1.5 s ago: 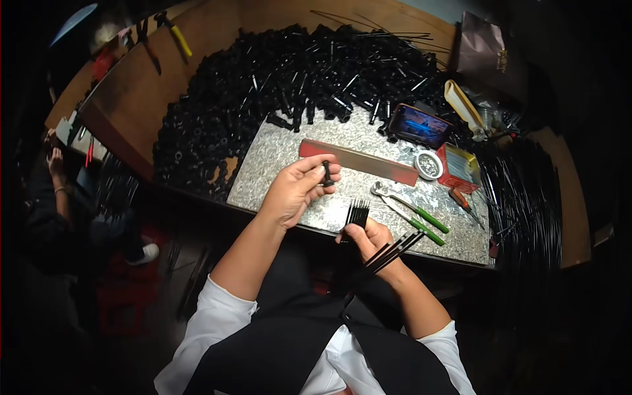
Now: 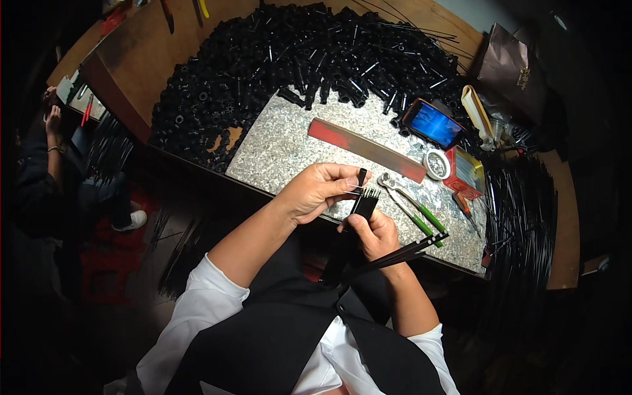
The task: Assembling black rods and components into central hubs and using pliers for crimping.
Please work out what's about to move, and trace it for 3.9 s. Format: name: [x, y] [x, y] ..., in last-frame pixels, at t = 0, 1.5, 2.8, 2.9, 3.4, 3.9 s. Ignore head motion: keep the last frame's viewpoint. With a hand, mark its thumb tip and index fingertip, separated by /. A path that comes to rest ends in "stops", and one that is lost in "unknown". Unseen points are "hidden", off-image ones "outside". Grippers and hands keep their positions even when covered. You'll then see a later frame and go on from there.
left hand: [353, 181]/[364, 177] [361, 203]/[365, 196] [353, 191]/[371, 195] stops

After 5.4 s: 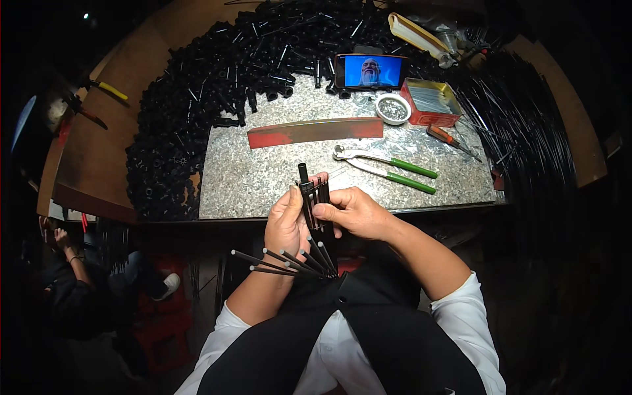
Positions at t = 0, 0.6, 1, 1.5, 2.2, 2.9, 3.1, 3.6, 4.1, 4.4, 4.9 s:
bundle of black rods: [321, 237] [319, 238] [319, 239] [325, 236] [312, 236] [308, 233] [309, 235] [313, 236] [316, 243] [313, 250] [315, 253]
black tubular runner hub: hidden hidden hidden hidden hidden hidden hidden [293, 130] [307, 152] [299, 157] [293, 163]
left hand: [290, 185]/[317, 178] [286, 183]/[311, 178] [290, 187]/[313, 177] [297, 188]/[321, 184] [287, 184]/[310, 170] [290, 186]/[313, 170] [291, 185]/[313, 169] [292, 186]/[315, 169] [302, 187]/[327, 173] [299, 186]/[328, 190] [301, 189]/[331, 187]
right hand: [314, 209]/[317, 223] [312, 210]/[318, 223] [313, 208]/[315, 221] [317, 211]/[329, 224] [310, 96]/[309, 91] [305, 87]/[308, 86] [297, 87]/[296, 84] [285, 106]/[283, 100] [301, 121]/[296, 116] [297, 154]/[292, 126] [291, 161]/[286, 132]

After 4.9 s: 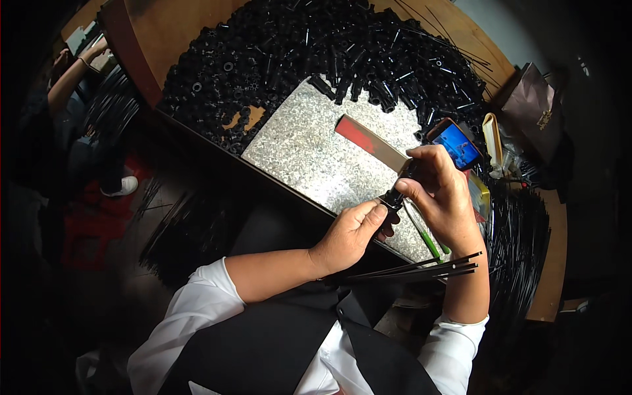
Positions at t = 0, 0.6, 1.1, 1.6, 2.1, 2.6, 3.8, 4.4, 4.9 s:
bundle of black rods: [354, 265] [352, 259] [354, 256] [351, 256] [348, 250] [342, 249] [345, 231] [325, 171] [315, 160]
black tubular runner hub: [400, 186] [394, 182] [392, 180] [390, 182] [381, 175] [372, 171] [364, 168] [347, 138] [336, 142]
left hand: [384, 207]/[398, 219] [374, 198]/[389, 206] [371, 199]/[388, 201] [373, 198]/[389, 209] [366, 193]/[383, 195] [359, 192]/[376, 192] [353, 189]/[377, 186] [342, 175]/[343, 157] [339, 171]/[335, 161]
right hand: [401, 183]/[413, 158] [390, 180]/[406, 161] [376, 217]/[380, 199] [378, 214]/[381, 200] [368, 211]/[371, 218] [366, 209]/[357, 222] [360, 207]/[353, 221] [340, 178]/[346, 197] [328, 192]/[340, 201]

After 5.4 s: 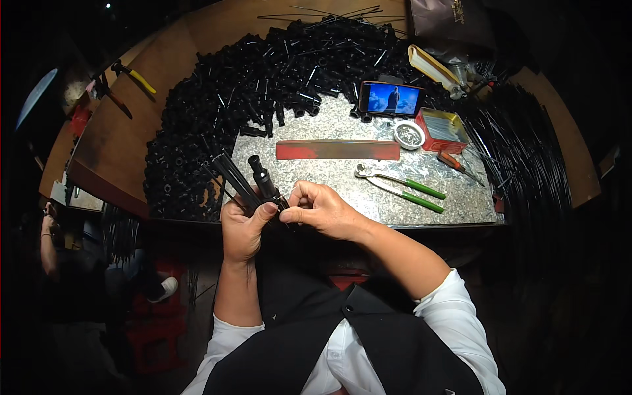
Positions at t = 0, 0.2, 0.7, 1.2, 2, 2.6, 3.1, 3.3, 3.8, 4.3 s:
bundle of black rods: [253, 199] [251, 203] [253, 205] [247, 209] [250, 215] [251, 218] [232, 211] [238, 213] [256, 218] [265, 225]
black tubular runner hub: [263, 180] [265, 185] [251, 177] [244, 187] [248, 195] [250, 201] [233, 198] [232, 197] [254, 204] [263, 209]
green-handled pliers: [399, 185] [399, 185] [399, 185] [399, 185] [399, 185] [399, 185] [399, 185] [396, 184] [388, 172] [353, 214]
left hand: [274, 202]/[270, 189] [274, 207]/[274, 192] [280, 195]/[263, 181] [271, 204]/[261, 190] [278, 209]/[268, 205] [277, 216]/[269, 211] [264, 204]/[258, 195] [272, 205]/[268, 202] [291, 211]/[285, 217] [312, 233]/[285, 209]
right hand: [282, 217]/[293, 210] [283, 221]/[293, 211] [274, 206]/[287, 202] [276, 216]/[280, 215] [278, 218]/[282, 216] [276, 224]/[282, 226] [376, 200]/[383, 187] [411, 203]/[421, 192] [409, 199]/[415, 196] [379, 218]/[392, 209]

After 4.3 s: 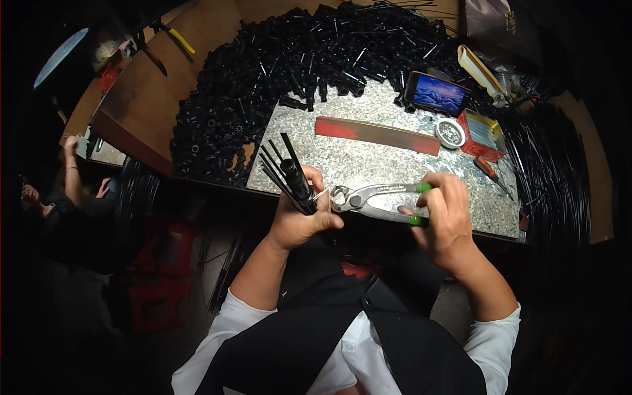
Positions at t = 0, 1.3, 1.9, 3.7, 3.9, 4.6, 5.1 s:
bundle of black rods: [296, 197] [312, 197] [304, 197] [318, 201] [335, 209] [341, 205] [344, 213]
black tubular runner hub: [296, 181] [317, 183] [310, 184] [327, 189] [345, 200] [352, 197] [353, 210]
green-handled pliers: [387, 201] [374, 233] [375, 219] [390, 223] [397, 226] [394, 182] [375, 206]
left hand: [344, 214]/[319, 185] [356, 229]/[344, 205] [346, 231]/[340, 199] [355, 243]/[340, 189] [371, 243]/[351, 205] [371, 211]/[350, 217] [372, 227]/[369, 220]
right hand: [413, 210]/[428, 204] [391, 273]/[394, 245] [400, 246]/[407, 216] [425, 236]/[431, 214] [425, 233]/[439, 217] [375, 224]/[382, 215] [372, 224]/[378, 219]

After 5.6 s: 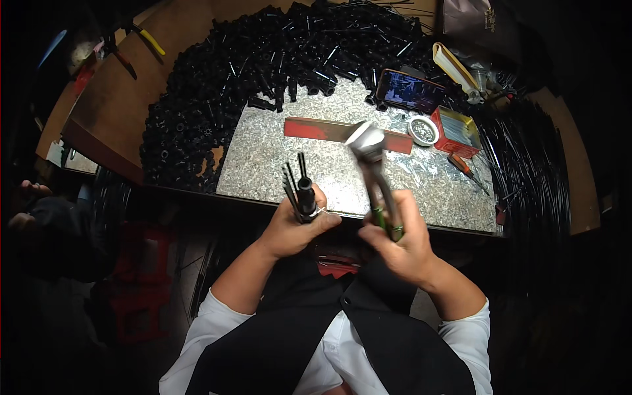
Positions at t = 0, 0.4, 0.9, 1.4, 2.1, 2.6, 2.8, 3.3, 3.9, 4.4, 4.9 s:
bundle of black rods: [298, 205] [279, 199] [296, 199] [302, 196] [303, 219] [297, 209] [298, 198] [318, 201] [310, 197] [309, 198] hidden
black tubular runner hub: [306, 196] [288, 189] [306, 188] [310, 180] [315, 216] [309, 205] [309, 192] [333, 199] [321, 187] [319, 186] hidden
green-handled pliers: [378, 186] [391, 193] [384, 203] [384, 208] [370, 257] [367, 250] [372, 223] [379, 229] [370, 224] [376, 212] [417, 128]
left hand: [336, 218]/[317, 213] [302, 226]/[306, 214] [336, 233]/[314, 210] [342, 225]/[318, 207] [333, 260]/[342, 223] [321, 258]/[338, 215] [331, 242]/[339, 203] [348, 250]/[354, 209] [346, 232]/[340, 197] [343, 231]/[338, 193] [340, 255]/[332, 206]
right hand: [365, 231]/[378, 209] [411, 212]/[429, 213] [417, 197]/[436, 197] [424, 199]/[441, 215] [391, 299]/[391, 262] [389, 284]/[391, 259] [398, 248]/[407, 221] [405, 250]/[398, 216] [387, 239]/[376, 220] [386, 216]/[396, 211] [439, 138]/[434, 130]

